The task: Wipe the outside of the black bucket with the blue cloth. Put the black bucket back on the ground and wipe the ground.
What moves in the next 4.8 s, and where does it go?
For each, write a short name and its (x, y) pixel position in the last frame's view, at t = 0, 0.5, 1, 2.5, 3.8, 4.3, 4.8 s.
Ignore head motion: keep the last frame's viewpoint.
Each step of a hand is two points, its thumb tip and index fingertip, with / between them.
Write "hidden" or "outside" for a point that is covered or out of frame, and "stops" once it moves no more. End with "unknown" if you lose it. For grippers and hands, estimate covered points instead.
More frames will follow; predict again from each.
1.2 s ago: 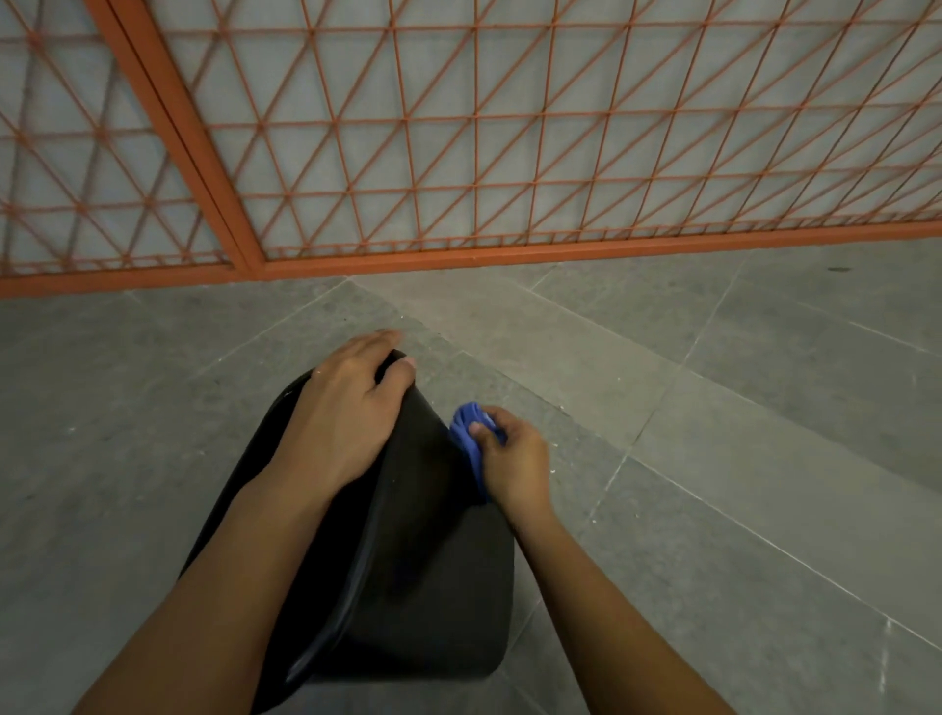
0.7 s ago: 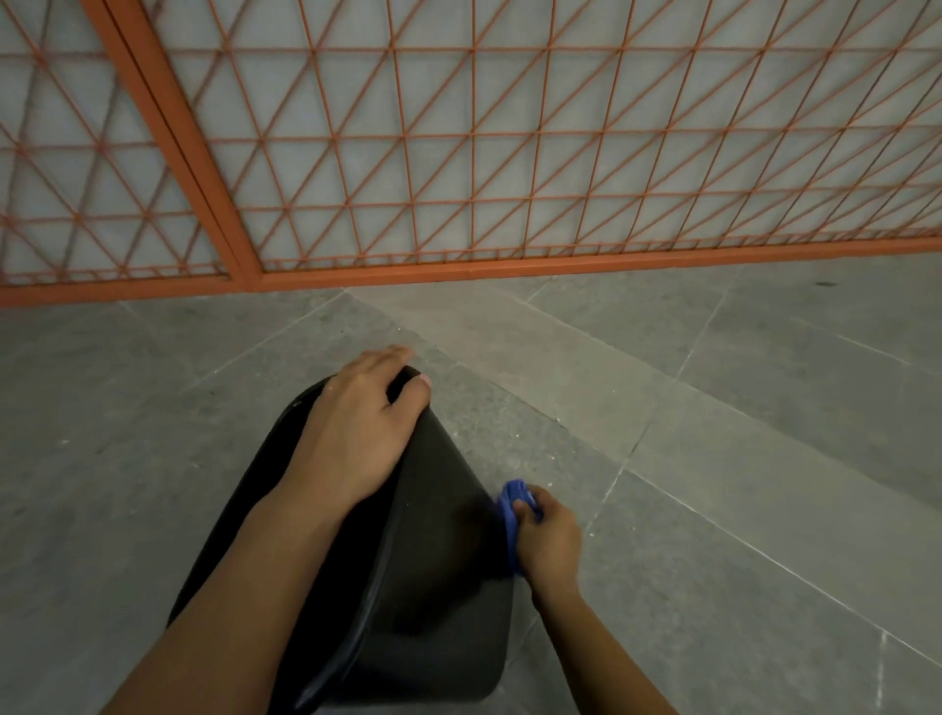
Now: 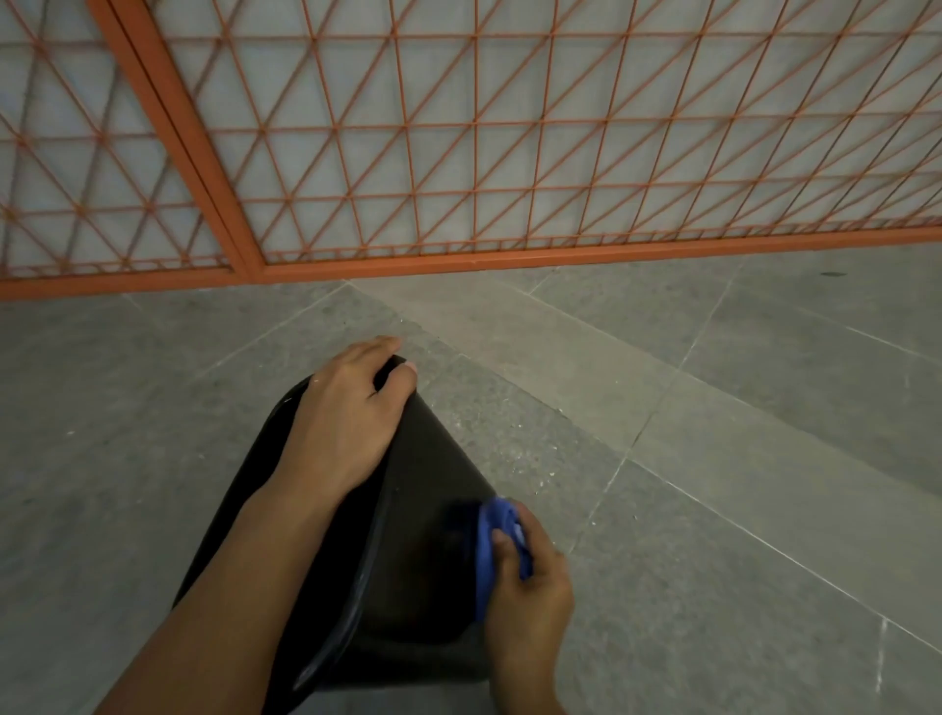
black bucket: (361, 543) (364, 538) (359, 534) (355, 517) (365, 521) (404, 518) (326, 523)
blue cloth: (496, 548) (500, 486) (509, 493) (504, 464) (528, 498) (591, 546) (607, 546)
left hand: (408, 354)/(400, 325) (410, 353)/(399, 325) (401, 361)/(402, 327) (473, 425)/(460, 314) (465, 405)/(464, 319) (571, 478)/(580, 376) (635, 509)/(631, 418)
right hand: (494, 532)/(507, 496) (497, 468)/(505, 446) (506, 475)/(507, 465) (504, 434)/(508, 406) (535, 478)/(530, 475) (601, 517)/(597, 511) (619, 508)/(605, 515)

